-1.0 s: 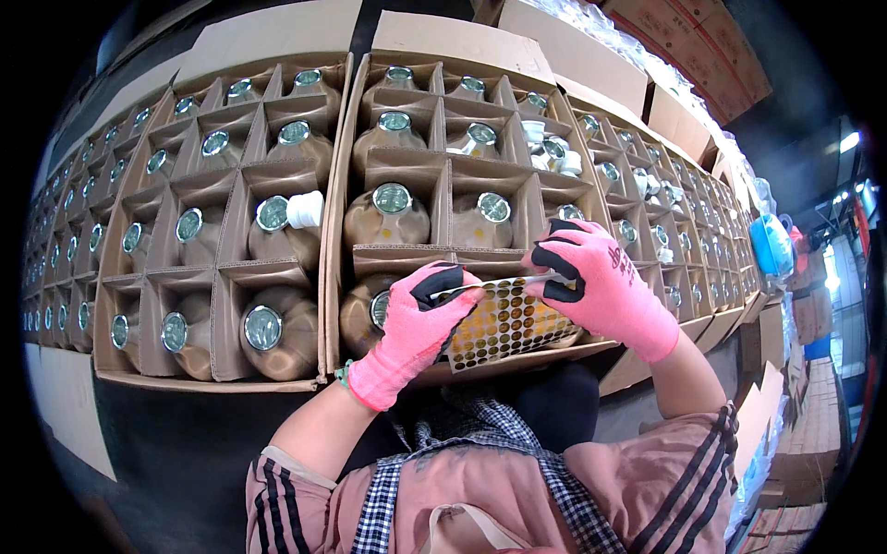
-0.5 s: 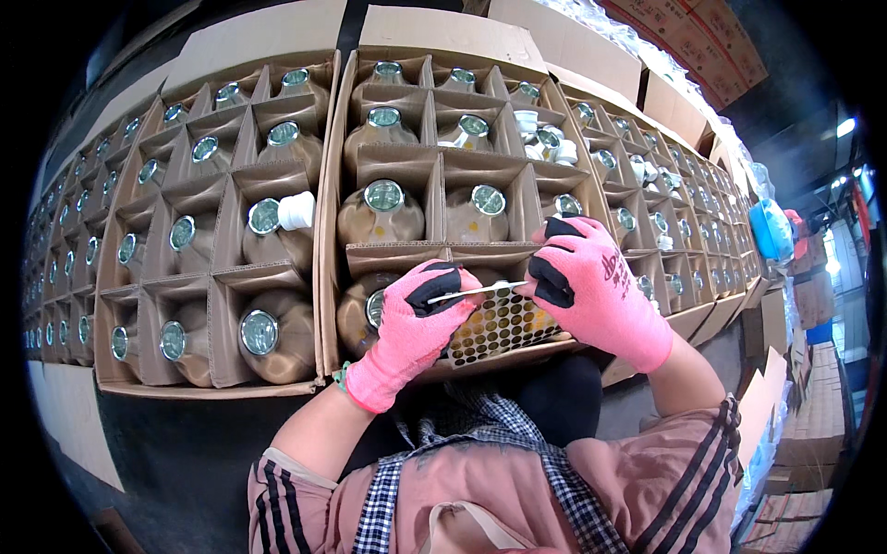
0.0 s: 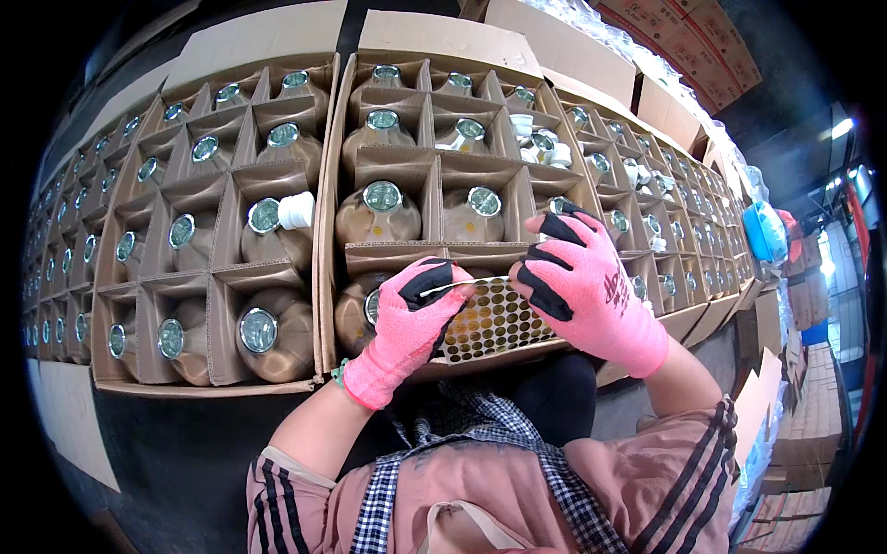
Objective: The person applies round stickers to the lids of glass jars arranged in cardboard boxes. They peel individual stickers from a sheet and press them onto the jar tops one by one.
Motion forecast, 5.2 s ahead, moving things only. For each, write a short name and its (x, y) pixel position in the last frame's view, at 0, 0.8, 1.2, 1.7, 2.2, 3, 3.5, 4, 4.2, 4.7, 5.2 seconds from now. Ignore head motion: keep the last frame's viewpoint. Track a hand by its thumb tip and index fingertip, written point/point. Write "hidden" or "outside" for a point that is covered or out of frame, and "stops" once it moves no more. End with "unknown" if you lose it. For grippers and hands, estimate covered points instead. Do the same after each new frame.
sheet of round gold stickers: (495, 319) (447, 228) (415, 204) (417, 211) (415, 208) (417, 200) stops
left hand: (467, 290)/(468, 284) (414, 174)/(410, 173) (364, 158)/(364, 157) (364, 170)/(363, 174) (368, 169)/(364, 169) (383, 158)/(381, 155) (382, 155)/(380, 154) (376, 158)/(373, 156) (375, 159)/(375, 157) (376, 163)/(374, 161) (385, 157)/(383, 156)
right hand: (534, 296)/(525, 272) (616, 165)/(620, 156) (552, 110)/(558, 107) (511, 117)/(508, 106) (514, 112)/(508, 95) (420, 154)/(429, 145) (415, 149)/(418, 140) (421, 136)/(422, 124) (449, 69)/(454, 63) (459, 100)/(448, 89) (458, 74)/(464, 69)

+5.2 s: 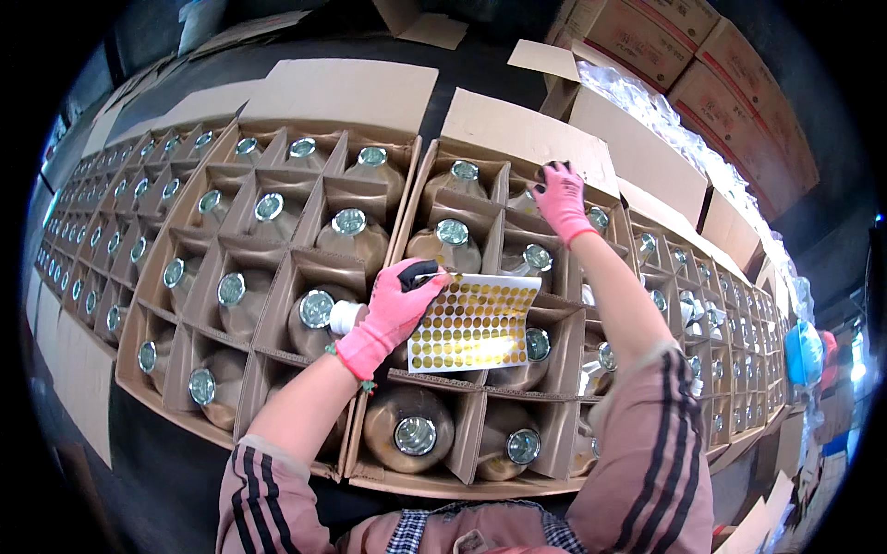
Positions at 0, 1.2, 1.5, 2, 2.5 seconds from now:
right hand: (534, 186)/(540, 180) (477, 250)/(478, 236) (475, 176)/(477, 169) (460, 185)/(449, 174) (487, 155)/(492, 135)

